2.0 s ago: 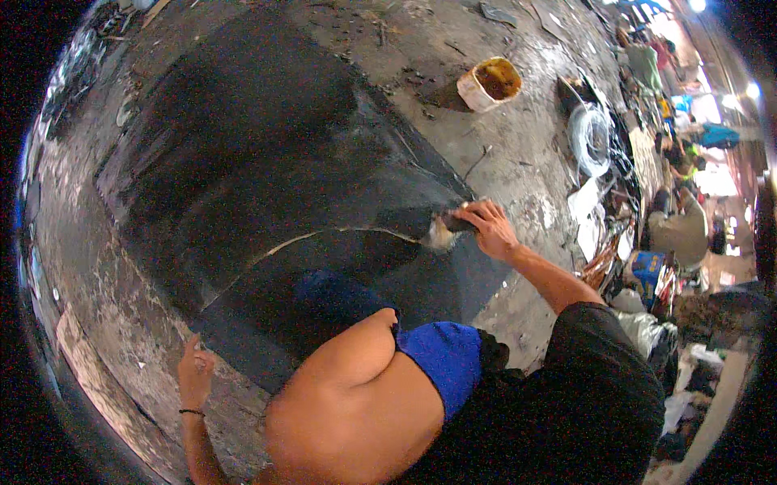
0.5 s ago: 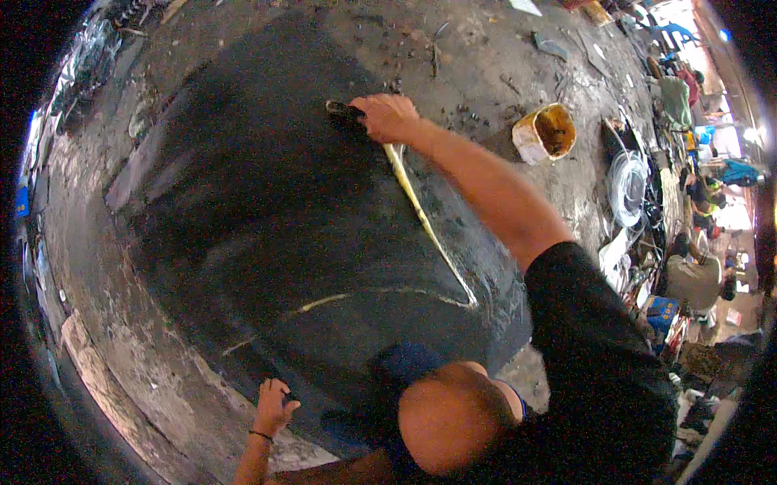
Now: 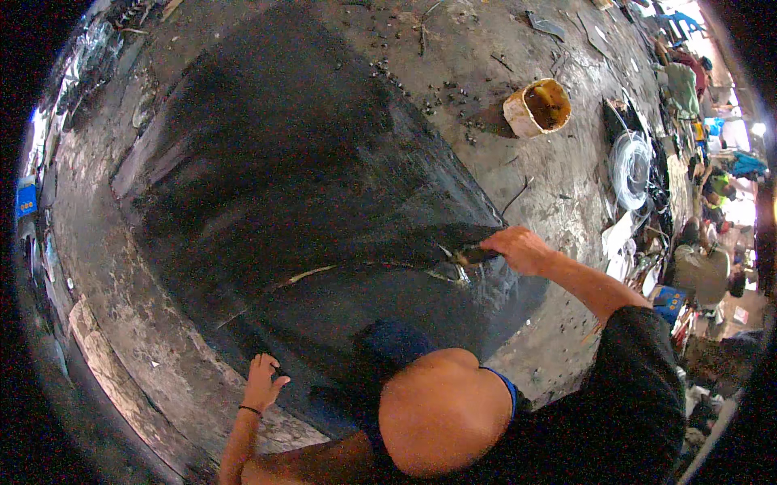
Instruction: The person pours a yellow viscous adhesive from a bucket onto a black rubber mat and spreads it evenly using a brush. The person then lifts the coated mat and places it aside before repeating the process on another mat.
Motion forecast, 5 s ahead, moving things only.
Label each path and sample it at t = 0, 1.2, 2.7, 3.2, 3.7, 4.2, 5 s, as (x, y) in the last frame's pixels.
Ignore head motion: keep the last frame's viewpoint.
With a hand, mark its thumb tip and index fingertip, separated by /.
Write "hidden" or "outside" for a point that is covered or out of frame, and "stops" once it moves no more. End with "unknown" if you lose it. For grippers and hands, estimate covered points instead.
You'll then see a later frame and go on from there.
wide dark glue brush: (474, 255) (247, 288) (466, 255) (473, 252) (278, 332) (288, 404) (488, 277)
left hand: (286, 381)/(275, 368) (308, 398)/(295, 401) (308, 414)/(307, 413) (312, 413)/(305, 411) (330, 423)/(327, 421) (356, 435)/(352, 432) (361, 448)/(361, 442)
right hand: (500, 250)/(478, 238) (251, 301)/(251, 284) (502, 265)/(473, 262) (479, 259)/(483, 244) (284, 342)/(282, 329) (295, 397)/(283, 406) (511, 262)/(484, 270)

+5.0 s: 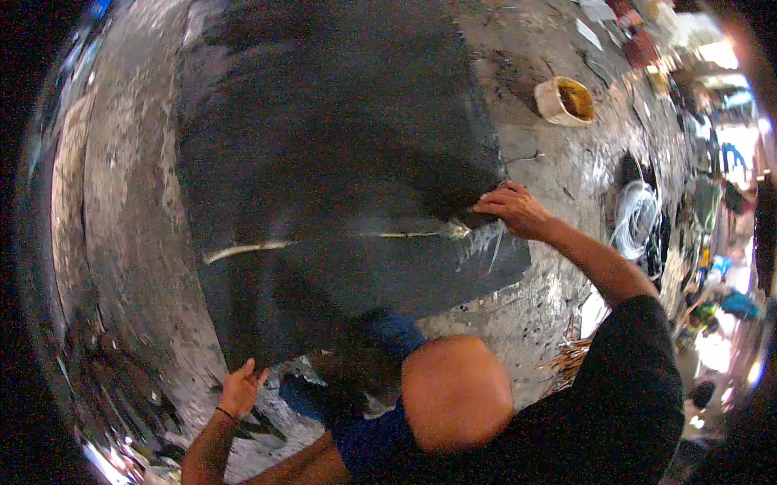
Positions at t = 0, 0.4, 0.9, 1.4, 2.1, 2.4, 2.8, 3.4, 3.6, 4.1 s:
black rubber mat: (334, 164) (355, 134) (362, 113) (315, 124) (288, 130) (307, 125) (302, 147) (323, 129) stops
wide dark glue brush: (474, 219) (517, 259) (522, 205) (405, 160) (224, 247) (225, 234) (384, 186) (513, 217) (506, 166) (450, 121)
left hand: (247, 363)/(251, 358) (306, 347)/(312, 348) (310, 296)/(310, 298) (315, 295)/(320, 304) (258, 295)/(270, 318) (269, 298)/(277, 313) (262, 302)/(269, 317) (293, 297)/(292, 312) (262, 288)/(263, 303) (250, 285)/(249, 298)
right hand: (502, 215)/(473, 207) (521, 278)/(521, 260) (525, 201)/(528, 201) (401, 161)/(414, 158) (222, 252)/(209, 257) (243, 210)/(226, 227) (401, 187)/(374, 202) (528, 220)/(514, 206) (514, 168)/(516, 155) (473, 136)/(458, 119)

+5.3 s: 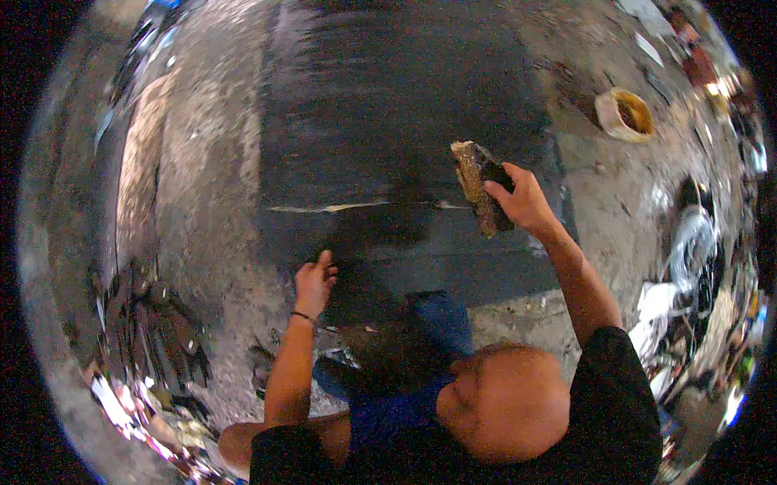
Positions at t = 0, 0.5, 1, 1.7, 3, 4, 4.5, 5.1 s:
wide dark glue brush: (482, 188) (399, 199) (302, 222) (329, 213) (368, 268) (617, 281) (643, 162) (650, 185)
small yellow-stained glue bucket: (624, 115) (624, 115) (624, 115) (624, 115) (624, 115) (627, 116) (630, 164) (624, 167)
left hand: (329, 254)/(329, 264) (376, 280)/(384, 282) (288, 291)/(295, 294) (243, 265)/(253, 263) (292, 265)/(290, 263) (604, 99)/(595, 90) (614, 162)/(602, 153) (610, 162)/(605, 154)
right hand: (489, 182)/(496, 173) (403, 213)/(412, 206) (323, 228)/(314, 219) (352, 222)/(337, 206) (393, 270)/(384, 260) (626, 291)/(623, 289) (646, 165)/(651, 168) (650, 181)/(650, 176)

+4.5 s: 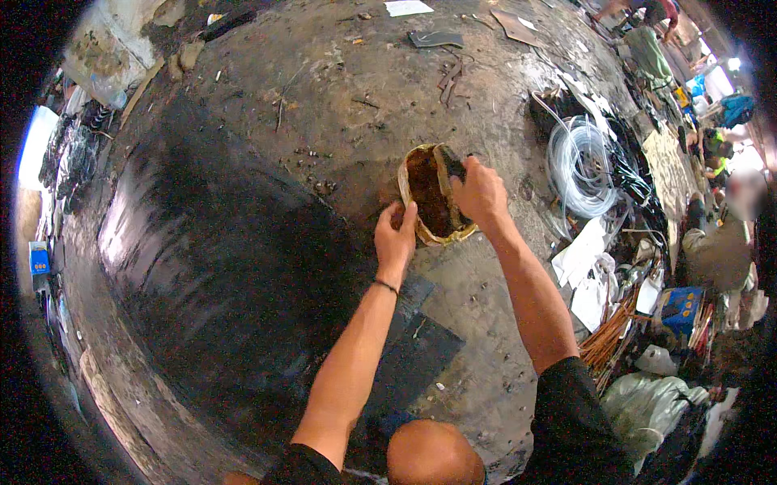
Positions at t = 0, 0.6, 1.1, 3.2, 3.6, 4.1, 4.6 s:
wide dark glue brush: (449, 176) (475, 192) (443, 315) (331, 415) (252, 321) (358, 390) (295, 294)
left hand: (415, 210)/(399, 207) (418, 202)/(411, 193) (300, 293)/(294, 275) (283, 465)/(281, 463) (272, 464)/(274, 461) (280, 467)/(275, 464) (268, 459)/(261, 456)
right hand: (454, 177)/(464, 170) (470, 191)/(470, 179) (433, 304)/(420, 276) (350, 408)/(328, 411) (266, 318)/(252, 308) (372, 393)/(355, 394) (319, 301)/(303, 293)

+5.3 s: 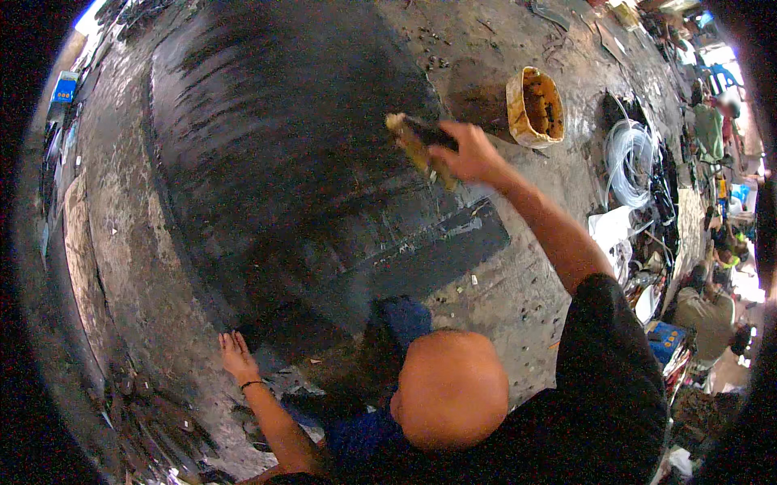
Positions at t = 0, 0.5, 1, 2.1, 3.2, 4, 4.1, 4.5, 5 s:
black rubber mat: (297, 158) (297, 158) (297, 158) (297, 158) (297, 158) (297, 158) (297, 158) (297, 158) (280, 139)
wide dark glue brush: (421, 145) (440, 234) (357, 181) (159, 266) (237, 332) (322, 226) (338, 264) (460, 279) (469, 294)
left hand: (226, 338)/(221, 332) (227, 339)/(225, 335) (234, 339)/(230, 332) (242, 337)/(241, 333) (240, 330)/(240, 328) (237, 337)/(234, 332) (239, 336)/(239, 333) (227, 332)/(233, 325) (224, 335)/(231, 328)
right hand: (443, 163)/(431, 147) (465, 244)/(449, 232) (388, 166)/(402, 162) (188, 237)/(189, 221) (306, 298)/(290, 290) (382, 221)/(363, 210) (395, 248)/(374, 238) (475, 256)/(472, 243) (488, 184)/(494, 190)

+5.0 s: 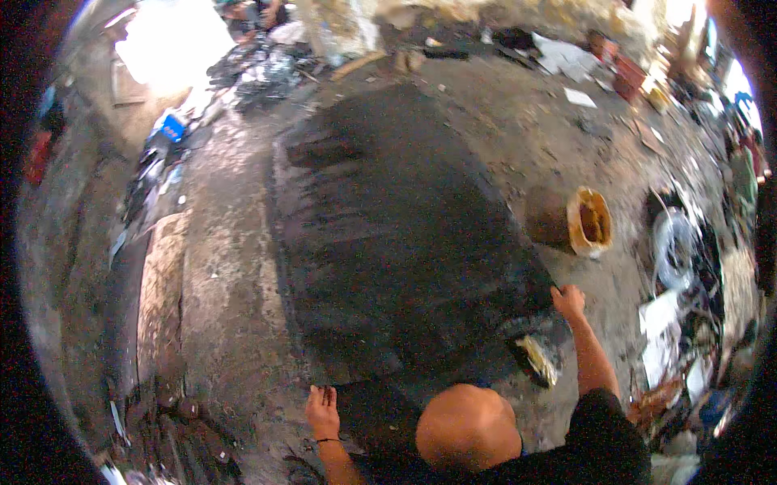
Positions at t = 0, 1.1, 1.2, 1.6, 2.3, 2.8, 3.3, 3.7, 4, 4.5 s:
black rubber mat: (395, 242) (364, 189) (348, 176) (356, 274) (229, 282) hidden hidden hidden hidden hidden
left hand: (314, 388)/(321, 386) (164, 280)/(184, 303) (130, 282)/(150, 305) (59, 296)/(80, 319) unknown
right hand: (558, 287)/(563, 292) (560, 67)/(576, 84) (575, 17)/(593, 36) outside/(644, 16) unknown

